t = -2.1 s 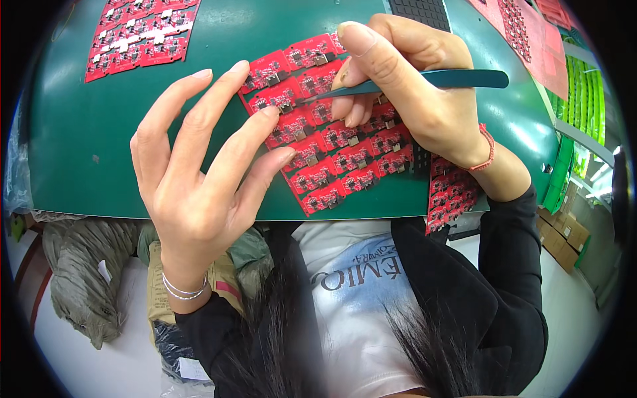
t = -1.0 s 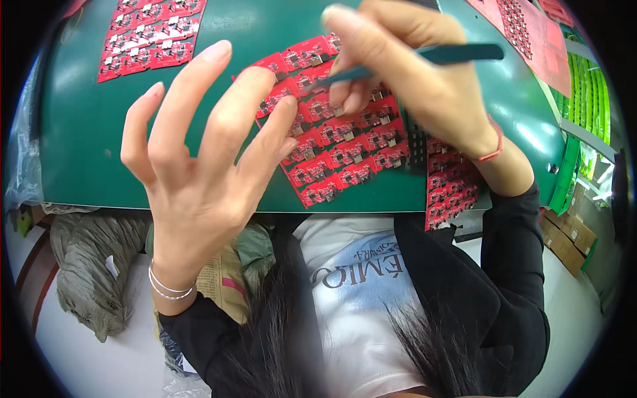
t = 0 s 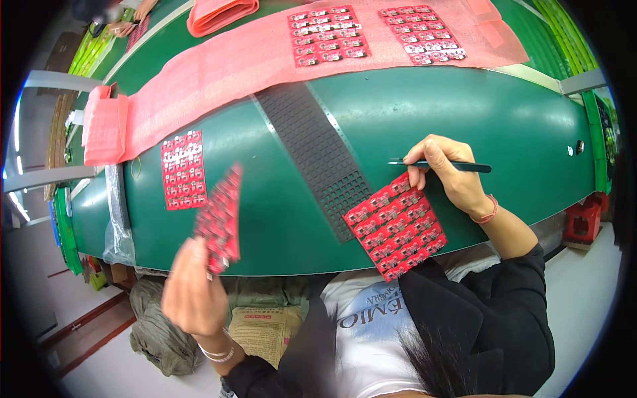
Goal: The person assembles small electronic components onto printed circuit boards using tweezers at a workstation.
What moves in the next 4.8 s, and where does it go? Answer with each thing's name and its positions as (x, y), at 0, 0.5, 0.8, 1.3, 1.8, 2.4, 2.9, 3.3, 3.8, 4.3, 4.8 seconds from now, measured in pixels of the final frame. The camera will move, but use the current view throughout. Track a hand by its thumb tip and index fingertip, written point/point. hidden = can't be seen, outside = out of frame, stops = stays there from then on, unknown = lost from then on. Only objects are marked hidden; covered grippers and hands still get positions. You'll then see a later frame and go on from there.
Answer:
teal tweezers: (441, 165) (434, 177) (436, 179) (443, 198) (456, 220) (452, 220) (426, 215) (333, 209) stops
red circuit board panel: (220, 221) (231, 64) (157, 97) stops
red circuit board panel: (396, 227) (391, 228) (393, 231) (392, 225) (391, 232) (404, 225) (385, 213) (381, 222) stops
black foam pad sheet: (314, 154) (314, 154) (314, 154) (314, 154) (314, 154) (301, 189) (302, 193) (296, 192) stops
left hand: (200, 257)/(196, 242) (212, 96)/(233, 64) (219, 115)/(227, 84) (361, 265)/(351, 236) (323, 246)/(322, 231) (329, 263)/(321, 248) (330, 259)/(321, 249) (310, 247)/(305, 239) (310, 244)/(306, 237) stops
right hand: (426, 144)/(408, 165) (408, 167)/(399, 180) (412, 165)/(403, 178) (406, 194)/(404, 182) (430, 221)/(425, 212) (433, 199)/(431, 193) (405, 180)/(412, 171) (288, 213)/(314, 218) (295, 209)/(313, 213) (294, 204)/(312, 212) (291, 200)/(317, 217)

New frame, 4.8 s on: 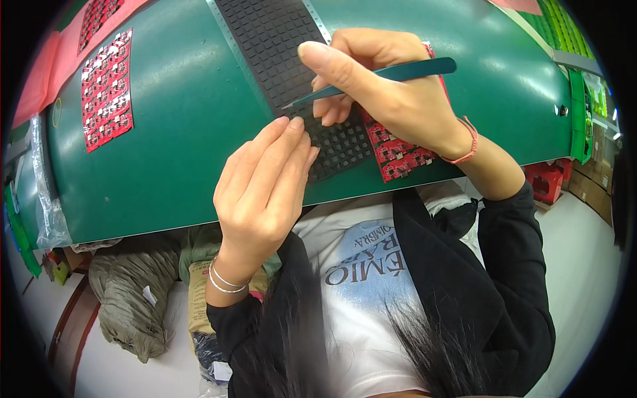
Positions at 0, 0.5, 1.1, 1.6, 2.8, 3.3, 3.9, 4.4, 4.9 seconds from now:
teal tweezers: (370, 79) (358, 81) (372, 76) (353, 85) (478, 61) (476, 64) (474, 63) (425, 32) (419, 40)
left hand: (305, 152)/(302, 142) (302, 150)/(299, 140) (304, 151)/(302, 141) (298, 150)/(294, 142) (388, 127)/(404, 87) (387, 127)/(403, 87) (403, 122)/(418, 76) (345, 116)/(343, 94) (341, 113)/(343, 93)
right hand: (299, 56)/(330, 97) (288, 66)/(321, 99) (295, 65)/(326, 100) (276, 77)/(315, 103) (455, 39)/(451, 62) (449, 42)/(449, 64) (445, 41)/(446, 63) (368, 16)/(396, 45) (362, 22)/(389, 54)

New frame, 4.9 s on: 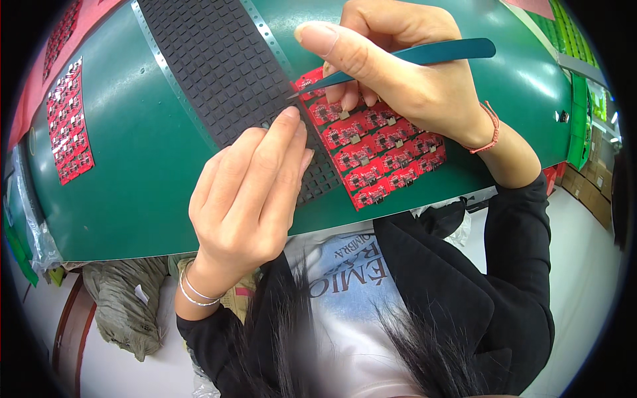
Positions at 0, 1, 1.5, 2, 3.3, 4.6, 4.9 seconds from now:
teal tweezers: (390, 62) (396, 56) (389, 69) (418, 59) (492, 83) (379, 77) (370, 82)
right hand: (301, 44)/(347, 82) (314, 24)/(335, 64) (293, 50)/(339, 76) (362, 15)/(375, 61) (470, 55)/(469, 79) (286, 68)/(334, 100) (283, 63)/(324, 96)

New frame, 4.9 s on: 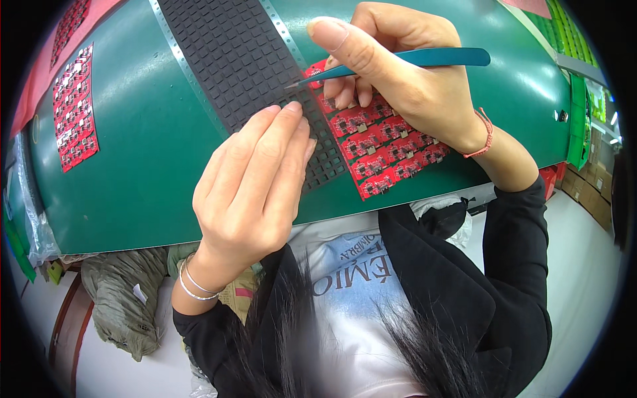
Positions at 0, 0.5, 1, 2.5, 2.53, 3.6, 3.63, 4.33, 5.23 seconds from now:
teal tweezers: (386, 63) (382, 61) (392, 64) (388, 62) (390, 61) (456, 111) stops
left hand: (298, 141)/(295, 126) (297, 142)/(294, 125) (296, 142)/(297, 129) (301, 147)/(297, 128) (301, 146)/(297, 128) (355, 160)/(357, 139) (355, 160)/(357, 140) (353, 162)/(351, 142) (353, 160)/(350, 143)
right hand: (309, 41)/(343, 76) (303, 43)/(330, 74) (317, 24)/(338, 77) (315, 43)/(339, 73) (316, 39)/(340, 71) (413, 85)/(421, 109) (413, 86)/(421, 109) (408, 89)/(419, 110) (419, 86)/(424, 108)

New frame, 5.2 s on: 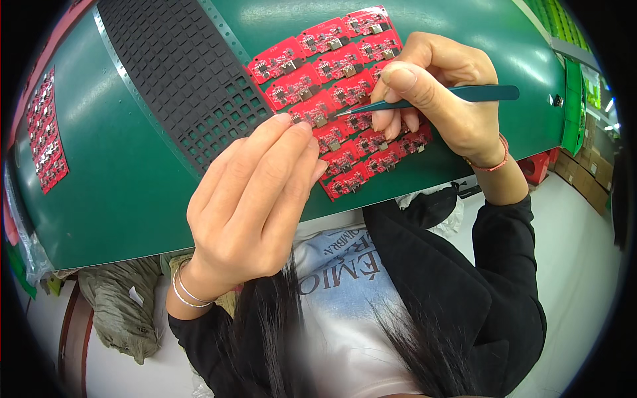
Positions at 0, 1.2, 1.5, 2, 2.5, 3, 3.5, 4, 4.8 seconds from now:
teal tweezers: (426, 99) (359, 61) (300, 48) (303, 53) (303, 52) (375, 31) (306, 51) (318, 36) (307, 60)
left hand: (310, 162)/(303, 143) (239, 166)/(222, 140) (242, 156)/(229, 136) (247, 157)/(232, 137) (243, 157)/(229, 144) (240, 151)/(230, 140) stops
right hand: (380, 69)/(392, 95) (231, 23)/(313, 94) (203, 11)/(255, 77) (197, 53)/(261, 86) (212, 51)/(257, 76) outside/(316, 30) (201, 23)/(257, 79) outside/(257, 48) (197, 48)/(248, 83)

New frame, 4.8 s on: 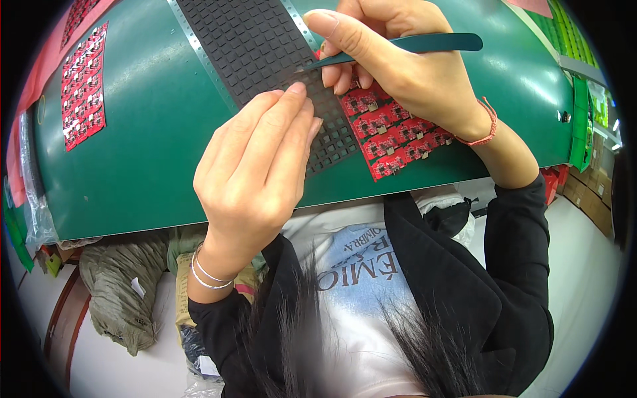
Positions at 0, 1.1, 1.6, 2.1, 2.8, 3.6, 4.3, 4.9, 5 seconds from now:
teal tweezers: (386, 49) (480, 87) (479, 87) (478, 88) (403, 44) (357, 47) (454, 104) (458, 132) (458, 132)
left hand: (302, 124)/(299, 108) (388, 151)/(396, 112) (381, 146)/(391, 106) (387, 144)/(396, 106) (290, 134)/(289, 112) (289, 132)/(282, 113) (331, 168)/(327, 147) (369, 172)/(359, 145) (368, 170)/(359, 144)
right hand: (308, 19)/(335, 59) (458, 58)/(452, 83) (451, 60)/(453, 85) (446, 61)/(451, 85) (309, 24)/(355, 59) (272, 45)/(313, 67) (418, 67)/(428, 100) (427, 103)/(429, 125) (424, 104)/(428, 126)

